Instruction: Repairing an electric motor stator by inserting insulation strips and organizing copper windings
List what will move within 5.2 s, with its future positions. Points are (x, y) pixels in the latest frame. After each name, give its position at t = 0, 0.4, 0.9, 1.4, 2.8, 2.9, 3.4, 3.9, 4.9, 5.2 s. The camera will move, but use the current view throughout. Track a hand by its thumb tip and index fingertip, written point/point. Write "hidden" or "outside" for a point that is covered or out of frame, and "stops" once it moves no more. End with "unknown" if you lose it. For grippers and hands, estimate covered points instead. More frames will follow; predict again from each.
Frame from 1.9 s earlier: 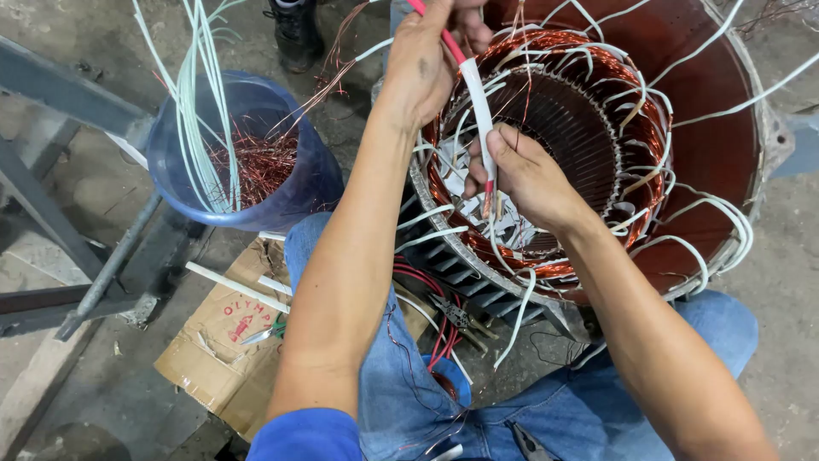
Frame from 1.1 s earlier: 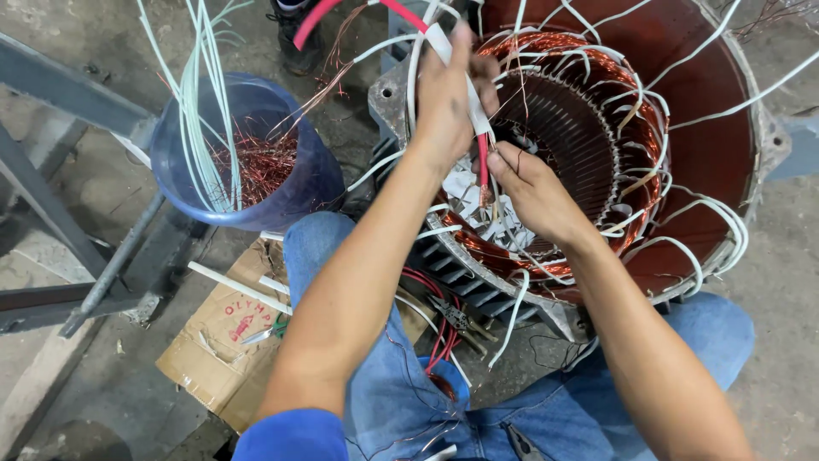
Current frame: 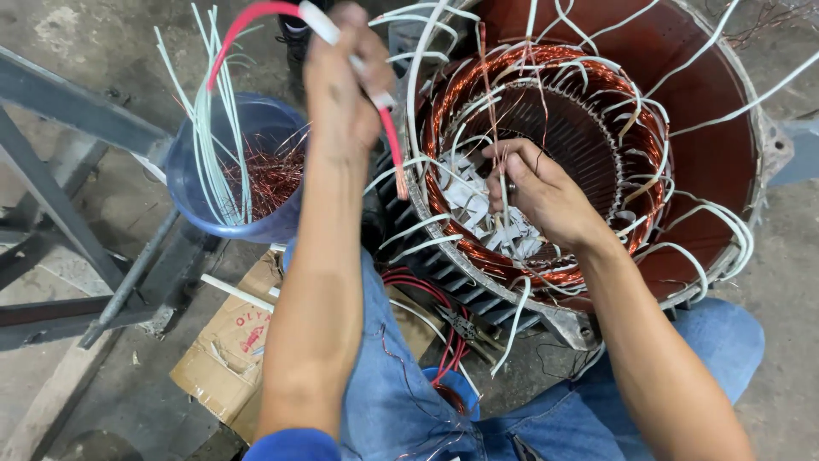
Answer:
red cable with white sleeve: (348, 55) (474, 143) (481, 143) (486, 138) (488, 143) (487, 143) (502, 144) (490, 134) (381, 39) (371, 27)
looped white-sleeved copper lead: (537, 70) (537, 70) (524, 57) (524, 57) (521, 83) (514, 87) (529, 75) (552, 69) (535, 101) (518, 106)
white-sleeved copper lead with long bare end: (503, 190) (501, 203) (503, 209) (503, 199) (503, 202) (503, 205) (518, 209) (504, 199) (490, 189) (477, 180)
left hand: (359, 23)/(359, 17) (514, 139)/(509, 127) (523, 113)/(518, 120) (528, 120)/(525, 125) (533, 127)/(527, 128) (526, 125)/(520, 128) (539, 127)/(533, 132) (519, 82)/(529, 108) outside outside
right hand: (512, 157)/(484, 158) (506, 156)/(490, 157) (545, 154)/(508, 155) (550, 142)/(523, 151) (523, 162)/(508, 170) (523, 176)/(508, 184) (527, 163)/(518, 168) (539, 154)/(520, 155) (498, 190)/(495, 199) (491, 190)/(492, 202)

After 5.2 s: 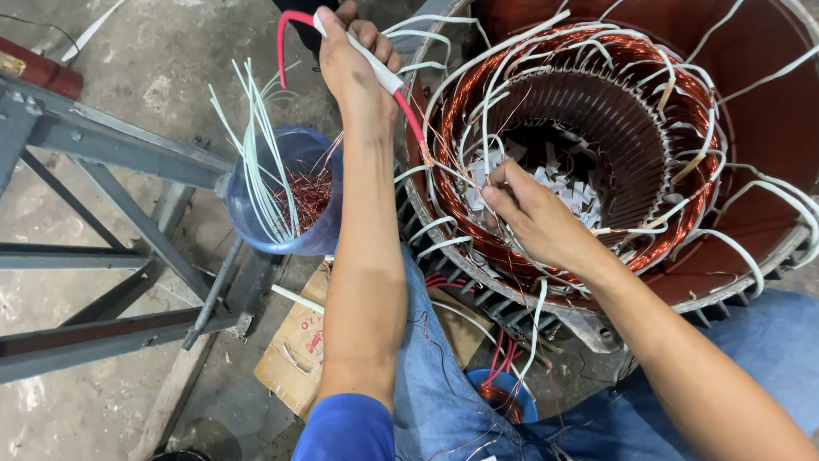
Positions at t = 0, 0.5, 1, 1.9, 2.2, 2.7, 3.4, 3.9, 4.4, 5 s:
red cable with white sleeve: (360, 54) (364, 49) (380, 49) (384, 62) (396, 67) (416, 72) (406, 78) (426, 82) stops
looped white-sleeved copper lead: (486, 109) (483, 111) (487, 111) (490, 105) (491, 104) (494, 100) (471, 70) (471, 79) (489, 85) (494, 84)
white-sleeved copper lead with long bare end: (471, 183) (469, 184) (470, 184) (475, 183) (477, 183) (486, 187) (487, 219) (489, 217) (496, 221) (496, 205)
left hand: (319, 14)/(355, 8) (324, 3)/(356, 18) (351, 5)/(375, 24) (362, 23)/(382, 23) (378, 26)/(397, 30) (394, 31)/(418, 37) (394, 34)/(403, 42) (422, 35)/(431, 60) (427, 39)/(439, 62) (413, 37)/(429, 54)
right hand: (485, 191)/(490, 203) (484, 196)/(489, 208) (485, 192)/(494, 203) (489, 191)/(498, 200) (489, 195)/(493, 202) (493, 189)/(499, 200) (460, 146)/(464, 124) (458, 150)/(458, 160) (476, 174)/(465, 174) (471, 215)/(466, 182)

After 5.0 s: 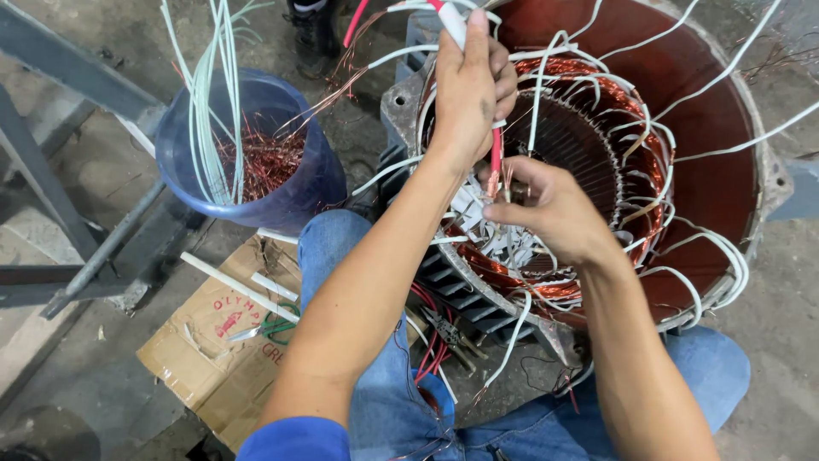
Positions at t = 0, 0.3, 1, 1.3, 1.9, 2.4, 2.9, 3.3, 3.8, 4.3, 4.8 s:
red cable with white sleeve: (473, 64) (479, 63) (489, 68) (478, 69) (489, 80) (465, 74) (403, 118) (496, 167) (488, 166) (484, 166) (477, 167)
looped white-sleeved copper lead: (539, 90) (540, 88) (536, 97) (542, 95) (543, 101) (548, 104) (585, 88) (576, 87) (540, 99) (557, 77) (549, 78)
white-sleeved copper lead with long bare end: (508, 211) (510, 233) (518, 240) (512, 235) (493, 236) (511, 238) (535, 233) (523, 217) (519, 221) (519, 211) (515, 215)
left hand: (478, 13)/(483, 37) (485, 11)/(495, 31) (496, 15)/(502, 48) (479, 17)/(490, 54) (500, 25)/(503, 58) (465, 16)/(472, 56) (437, 83)/(435, 78) (545, 164)/(536, 153) (538, 169)/(529, 153) (526, 169)/(532, 142) (518, 162)/(517, 139)
right hand: (482, 216)/(479, 181) (484, 175)/(486, 192) (496, 191)/(487, 195) (482, 191)/(490, 197) (492, 198)/(483, 196) (491, 213)/(488, 188) (530, 186)/(527, 161) (538, 194)/(590, 121) (526, 208)/(513, 199) (526, 173)/(527, 165) (517, 174)/(520, 158)

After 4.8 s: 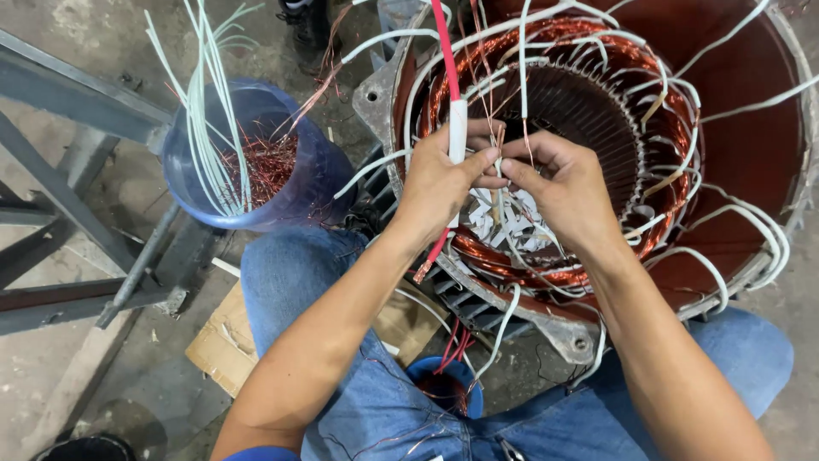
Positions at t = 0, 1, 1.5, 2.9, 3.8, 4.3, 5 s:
red cable with white sleeve: (457, 160) (453, 156) (442, 149) (455, 147) (459, 152) stops
looped white-sleeved copper lead: (522, 54) (506, 55) (493, 61) (499, 54) (533, 57) (506, 66) (494, 56)
white-sleeved copper lead with long bare end: (502, 207) (505, 223) (505, 224) (512, 219) (501, 197) stops
left hand: (499, 150)/(499, 125) (501, 158)/(494, 141) (490, 140)/(486, 131) (497, 130)/(498, 142) (500, 151)/(496, 143) (502, 150)/(494, 140) (502, 144)/(499, 141)
right hand: (499, 164)/(501, 146) (489, 179)/(488, 164) (482, 186)/(477, 173) (489, 178)/(478, 181) (534, 157)/(526, 131) (503, 178)/(508, 137) (503, 170)/(498, 138)

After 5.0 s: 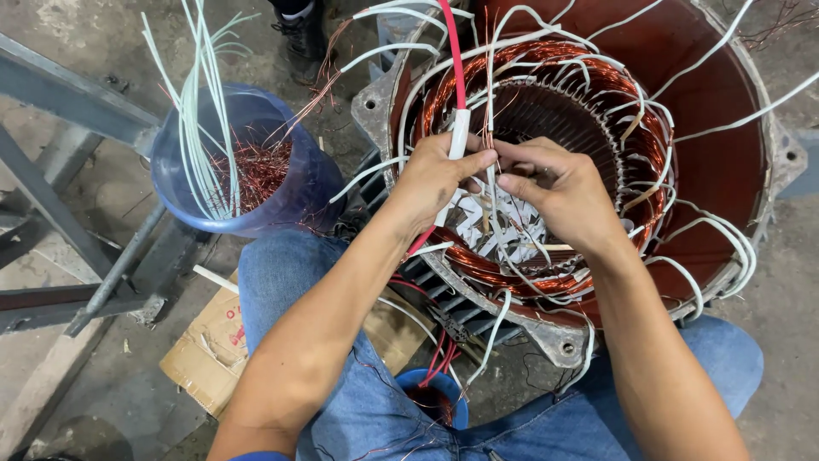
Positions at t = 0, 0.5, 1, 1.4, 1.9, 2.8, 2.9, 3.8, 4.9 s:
red cable with white sleeve: (453, 164) (454, 162) (452, 161) (451, 160) (454, 156) (454, 153) (456, 154) (461, 151) (467, 149)
pliers with black and yellow handles: hidden hidden hidden hidden hidden outside outside (641, 281) outside
looped white-sleeved copper lead: (490, 70) (494, 64) (490, 67) (487, 68) (487, 66) hidden hidden (494, 102) (500, 67)
left hand: (495, 154)/(492, 151) (499, 159)/(493, 152) (496, 156)/(492, 150) (493, 150)/(490, 146) (491, 151)/(487, 146) (491, 147)/(490, 147) (494, 143)/(495, 143) (496, 142)/(498, 141) (501, 139)/(508, 139)
right hand: (496, 178)/(493, 147) (496, 127)/(495, 118) (502, 155)/(496, 134) (519, 156)/(509, 152) (519, 169)/(506, 158) outside outside (667, 319)/(703, 305) outside

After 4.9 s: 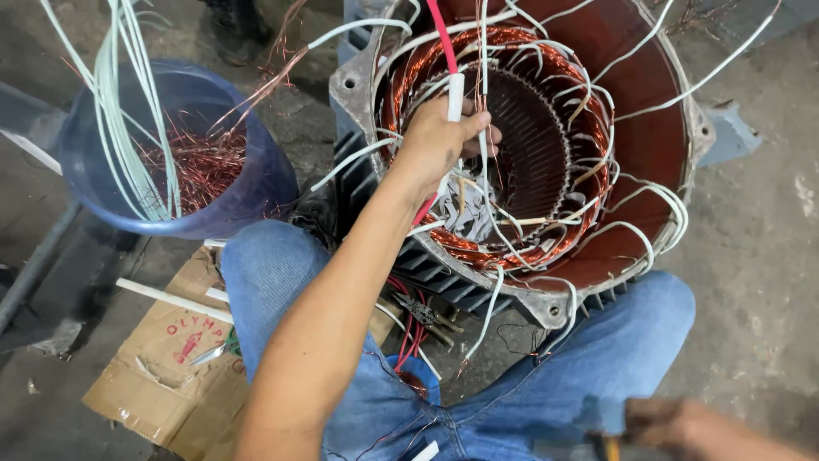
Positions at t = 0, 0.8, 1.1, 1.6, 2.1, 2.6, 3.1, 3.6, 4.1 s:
red cable with white sleeve: (452, 128) (435, 139) (418, 147) (365, 64) outside outside outside outside (367, 2)
looped white-sleeved copper lead: (484, 45) (474, 38) (502, 32) (484, 46) (475, 62) (478, 65) (472, 70) (468, 63) (475, 55)
white-sleeved copper lead with long bare end: (485, 173) (475, 173) (466, 184) (481, 186) (453, 154) (443, 149) (440, 151) (439, 151) (450, 151)
left hand: (486, 117)/(491, 117) (480, 125)/(471, 121) (463, 137)/(452, 132) outside/(398, 45) outside outside outside outside outside
right hand: outside (510, 152)/(503, 128) (497, 134)/(482, 113) (471, 145)/(466, 142) (450, 166)/(464, 179) (454, 167)/(467, 176) (448, 167)/(464, 180) (447, 162)/(459, 173) (462, 143)/(445, 125)

